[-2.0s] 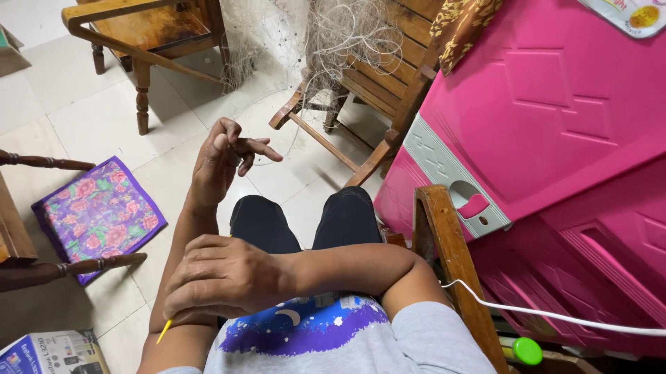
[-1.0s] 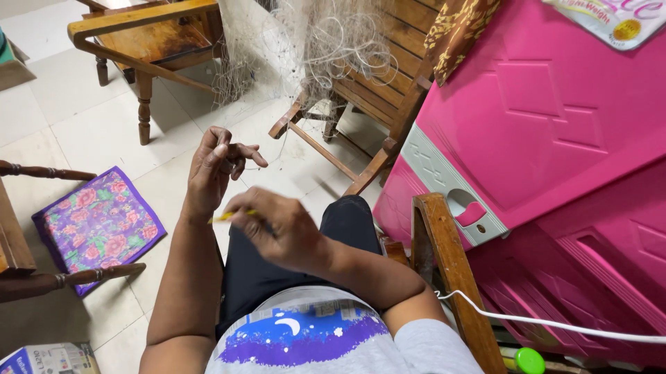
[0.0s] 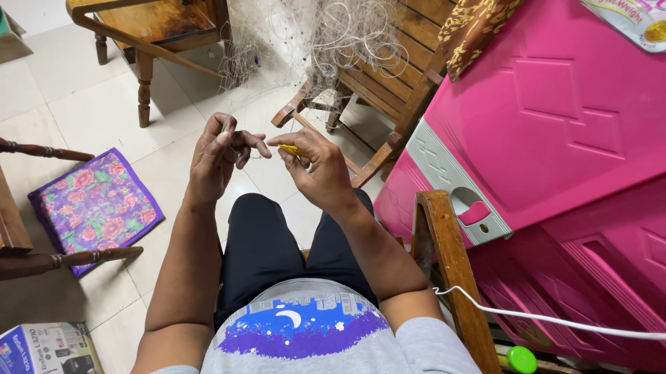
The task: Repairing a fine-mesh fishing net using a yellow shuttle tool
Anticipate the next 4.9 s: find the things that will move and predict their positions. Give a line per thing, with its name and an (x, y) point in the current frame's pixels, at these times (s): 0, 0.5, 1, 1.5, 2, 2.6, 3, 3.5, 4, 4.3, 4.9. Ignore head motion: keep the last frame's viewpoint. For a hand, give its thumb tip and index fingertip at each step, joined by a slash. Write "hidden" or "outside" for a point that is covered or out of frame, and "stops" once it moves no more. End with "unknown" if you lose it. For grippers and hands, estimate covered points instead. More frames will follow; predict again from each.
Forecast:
yellow netting shuttle: (292, 151) (299, 137) (339, 194) (332, 176) (332, 167) (322, 187) (324, 193) (323, 186) (314, 201) (313, 199) (325, 174)
fine-mesh fishing net: (317, 44) (311, 45) (310, 46) (305, 45) (307, 36) (307, 42) (308, 43) (309, 43) (309, 39) (308, 33) (309, 40)
left hand: (224, 133)/(228, 133) (222, 135)/(226, 136) (226, 135)/(231, 134) (207, 125)/(224, 128) (204, 128)/(222, 129) (258, 135)/(220, 126) (263, 134)/(220, 124) (251, 132)/(218, 129) (259, 128)/(222, 125) (261, 135)/(223, 125) (266, 139)/(224, 128)
right hand: (280, 150)/(267, 140) (310, 143)/(288, 133) (341, 195)/(312, 177) (337, 181)/(312, 160) (339, 175)/(317, 156) (327, 189)/(305, 171) (328, 196)/(303, 178) (327, 188)/(304, 172) (318, 201)/(295, 189) (316, 200)/(293, 187) (327, 176)/(313, 165)

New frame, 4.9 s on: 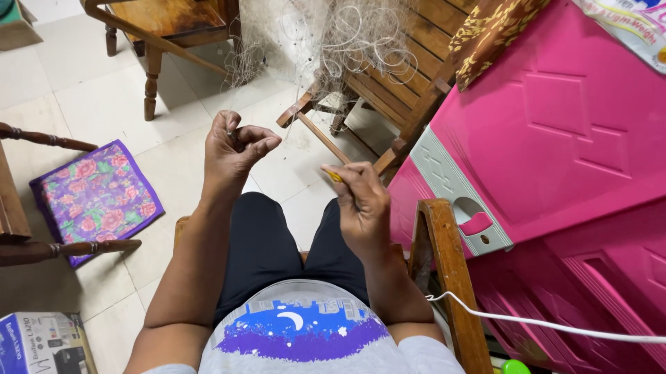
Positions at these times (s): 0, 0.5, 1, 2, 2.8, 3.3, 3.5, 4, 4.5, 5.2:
yellow netting shuttle: (335, 177) (311, 164) (320, 167) (463, 306) (390, 288) (384, 286) (390, 261) (307, 116) (293, 102) (269, 110)
fine-mesh fishing net: (325, 44) (340, 55) (347, 51) (337, 48) (328, 32) (321, 32) (318, 34) (312, 31) (301, 26) (310, 26)
left hand: (277, 139)/(236, 127) (287, 148)/(253, 133) (310, 156)/(274, 138) (289, 152)/(252, 141) (261, 122)/(225, 134) (262, 129)/(223, 133) (267, 133)/(226, 126) (267, 115)/(226, 107) (271, 111)/(233, 99) (271, 117)/(231, 111)
right hand: (337, 178)/(323, 167) (312, 165)/(322, 161) (313, 170)/(317, 152) (469, 327)/(487, 328) (405, 289)/(404, 284) (389, 291)/(390, 286) (385, 263)/(382, 252) (278, 110)/(277, 107) (264, 101)/(264, 102) (246, 113)/(243, 102)

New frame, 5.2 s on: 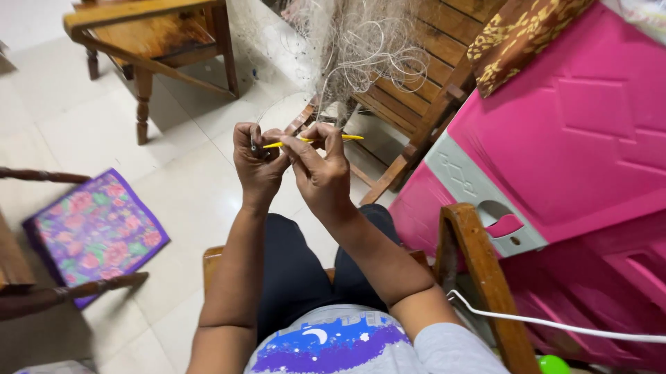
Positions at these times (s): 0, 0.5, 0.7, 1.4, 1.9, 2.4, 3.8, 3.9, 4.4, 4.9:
yellow netting shuttle: (310, 140) (273, 235) (278, 295) (326, 167) (330, 169) (332, 170) (334, 173) (334, 172) (334, 243) (318, 243)
fine-mesh fishing net: (338, 50) (342, 59) (339, 64) (348, 59) (350, 58) (349, 51) stops
left hand: (299, 143)/(259, 140) (295, 156)/(247, 147) (286, 157)/(242, 146) (284, 151)/(254, 139) (269, 137)/(269, 143) (242, 127)/(249, 155) (289, 147)/(265, 141) (284, 148)/(262, 141) (288, 153)/(260, 145) (301, 149)/(261, 150)
right hand: (286, 145)/(285, 135) (277, 284)/(254, 257) (275, 294)/(268, 288) (298, 151)/(300, 150) (302, 155)/(304, 155) (312, 153)/(310, 156) (314, 152)/(307, 152) (311, 154)/(307, 153) (305, 224)/(295, 198) (292, 223)/(282, 197)

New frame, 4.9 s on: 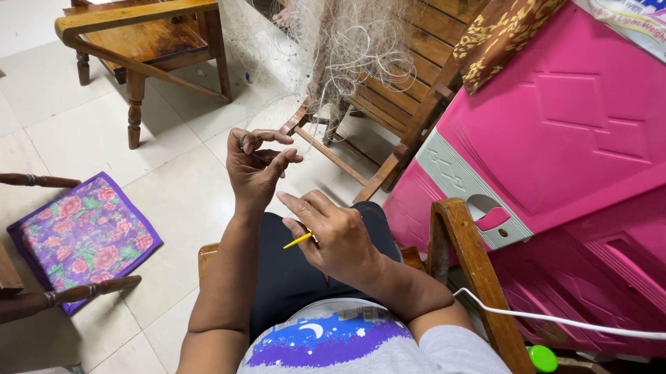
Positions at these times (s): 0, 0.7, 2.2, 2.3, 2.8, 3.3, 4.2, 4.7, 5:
yellow netting shuttle: (310, 236) (316, 237) (299, 97) (289, 104) (274, 109) (316, 140) (302, 228) (313, 219) (323, 220)
fine-mesh fishing net: (341, 50) (337, 50) (325, 45) (327, 36) (323, 41) (310, 43) (318, 44) (317, 47) (321, 50)
left hand: (293, 147)/(254, 148) (285, 142)/(257, 159) (270, 131)/(239, 134) (272, 127)/(240, 128) (276, 123)/(248, 119) (260, 109)/(225, 113) (266, 119)/(229, 117) (262, 122)/(222, 119) (263, 123)/(224, 119)
right hand: (284, 218)/(274, 193) (282, 225)/(277, 197) (284, 99)/(280, 110) (280, 104)/(272, 113) (254, 117)/(252, 111) (307, 146)/(310, 131) (275, 206)/(263, 201) (290, 199)/(279, 193) (304, 201)/(293, 197)

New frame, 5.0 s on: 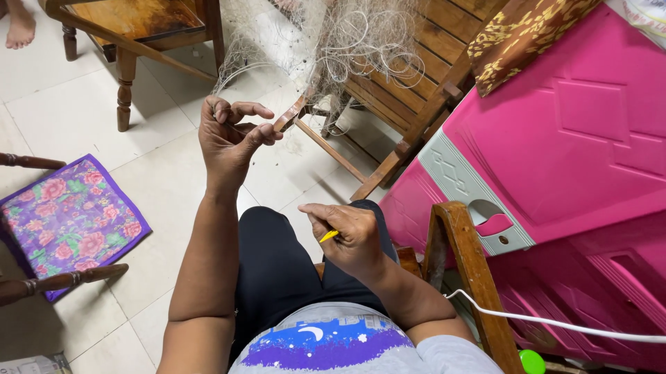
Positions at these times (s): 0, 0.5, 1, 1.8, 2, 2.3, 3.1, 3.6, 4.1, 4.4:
yellow netting shuttle: (331, 235) (346, 234) (349, 232) (346, 236) (347, 226) (343, 232) (323, 175) (324, 140) (337, 144) (342, 150)
fine-mesh fishing net: (335, 46) (337, 49) (334, 47) (334, 44) (332, 43) (334, 45) (337, 46) (344, 56) (347, 62) (343, 62)
left hand: (268, 122)/(225, 116) (274, 127)/(230, 119) (252, 127)/(221, 115) (252, 128)/(219, 114) (248, 133)/(216, 114) (254, 137)/(226, 115) (250, 164)/(239, 126) (249, 166)/(248, 134) (212, 172)/(251, 136) (209, 175)/(250, 136)
right hand: (311, 213)/(299, 208) (327, 212)/(318, 209) (332, 212)/(324, 212) (329, 214)/(321, 212) (332, 210)/(324, 208) (325, 215)/(319, 214) (330, 175)/(309, 166) (312, 138)/(309, 135) (320, 138)/(317, 138) (324, 142)/(322, 143)

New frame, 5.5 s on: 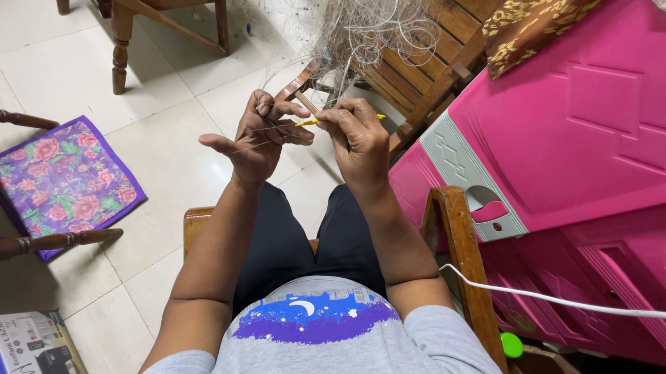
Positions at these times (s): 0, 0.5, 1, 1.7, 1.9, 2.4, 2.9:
yellow netting shuttle: (335, 121) (302, 127) (320, 190) (343, 161) (358, 166) (393, 194) (306, 244)
left hand: (199, 149)/(264, 111) (197, 141)/(265, 111) (279, 146)/(259, 112) (280, 128)/(245, 112) (274, 127)/(242, 111) (272, 123)/(240, 110) (294, 119)/(247, 112)
right hand: (318, 119)/(316, 117) (302, 129)/(300, 118) (321, 211)/(321, 211) (322, 158)/(313, 154) (327, 161)/(319, 157) (353, 178)/(347, 177) (273, 224)/(263, 222)

